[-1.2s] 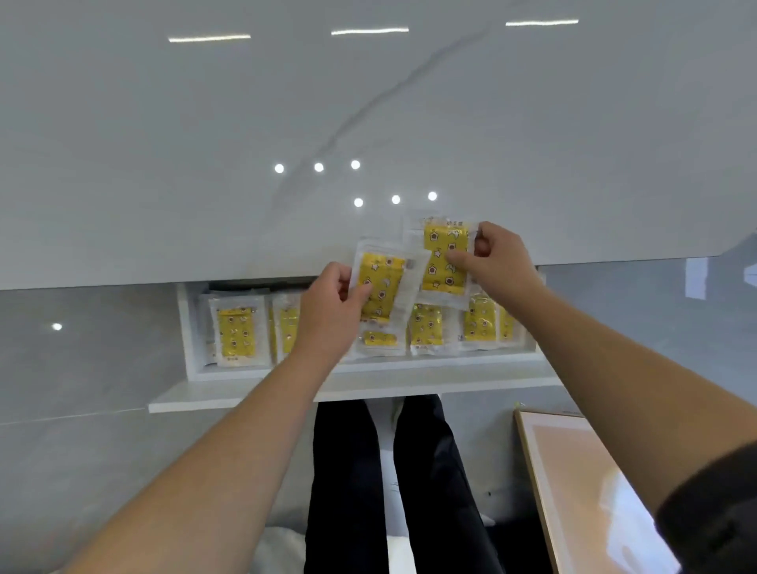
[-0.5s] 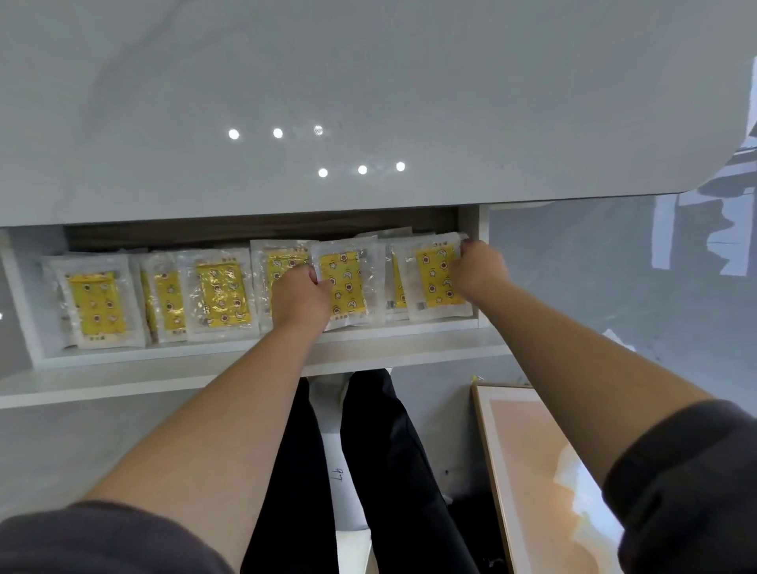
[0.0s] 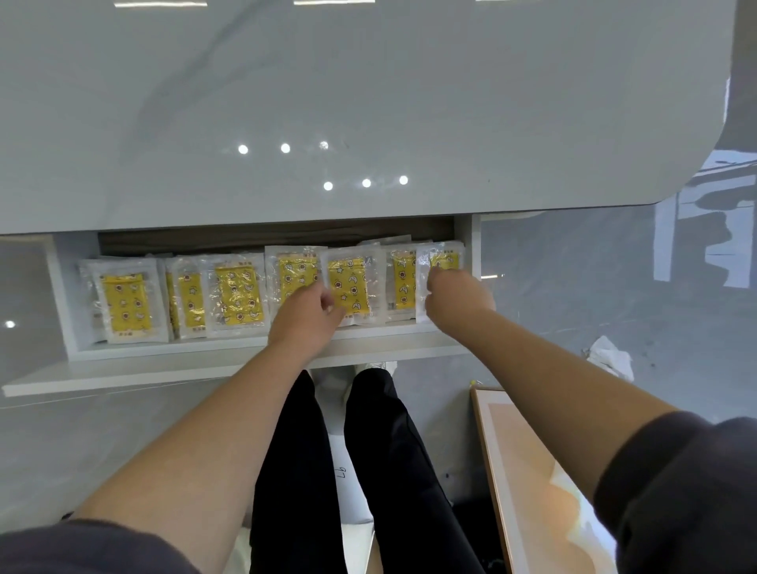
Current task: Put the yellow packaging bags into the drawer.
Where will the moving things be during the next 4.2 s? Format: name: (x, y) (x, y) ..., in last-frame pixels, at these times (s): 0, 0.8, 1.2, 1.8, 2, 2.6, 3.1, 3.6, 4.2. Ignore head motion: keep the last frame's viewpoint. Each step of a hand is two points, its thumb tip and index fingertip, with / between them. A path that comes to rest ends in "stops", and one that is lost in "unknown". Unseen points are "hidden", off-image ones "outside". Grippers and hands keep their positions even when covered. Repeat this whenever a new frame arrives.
left hand: (342, 305)/(334, 305) (300, 268)/(292, 227) (316, 266)/(306, 240) (339, 256)/(333, 234) (339, 264)/(332, 238) (382, 257)/(373, 233) (380, 260)/(368, 243) (292, 244)/(279, 218) (215, 263)/(206, 257)
right hand: (440, 292)/(434, 282) (349, 262)/(351, 231) (339, 254)/(356, 242) (353, 251)/(369, 240) (359, 251)/(372, 246) (386, 235)/(403, 239) (384, 242)/(399, 240) (303, 246)/(317, 227) (229, 265)/(252, 251)

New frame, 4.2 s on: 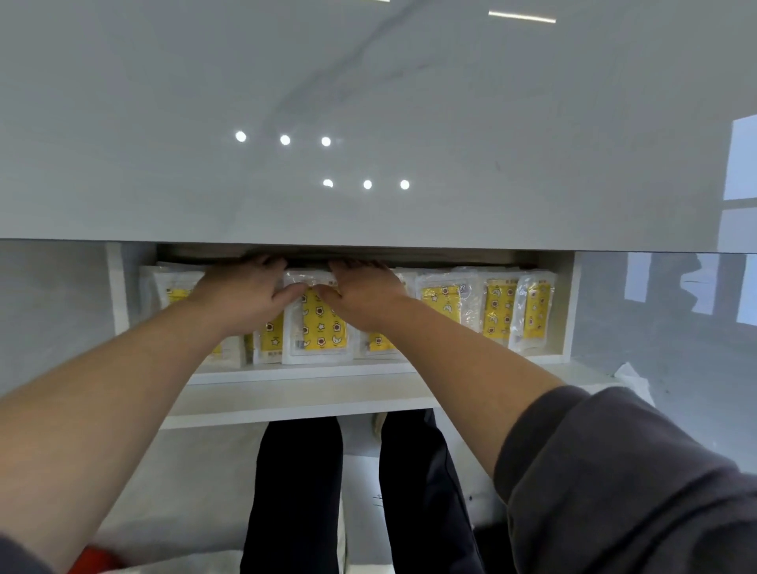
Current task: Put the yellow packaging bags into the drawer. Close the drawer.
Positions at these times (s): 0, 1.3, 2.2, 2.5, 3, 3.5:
white drawer: (345, 336) (358, 334) (339, 264) (335, 252) hidden hidden
left hand: (305, 281)/(283, 270) (324, 408)/(326, 386) (322, 289)/(348, 181) (333, 268)/(358, 156) (311, 215)/(364, 143) (310, 212)/(364, 142)
right hand: (318, 283)/(333, 266) (422, 407)/(411, 377) (437, 294)/(439, 201) (433, 271)/(434, 172) (438, 246)/(438, 153) (461, 233)/(439, 150)

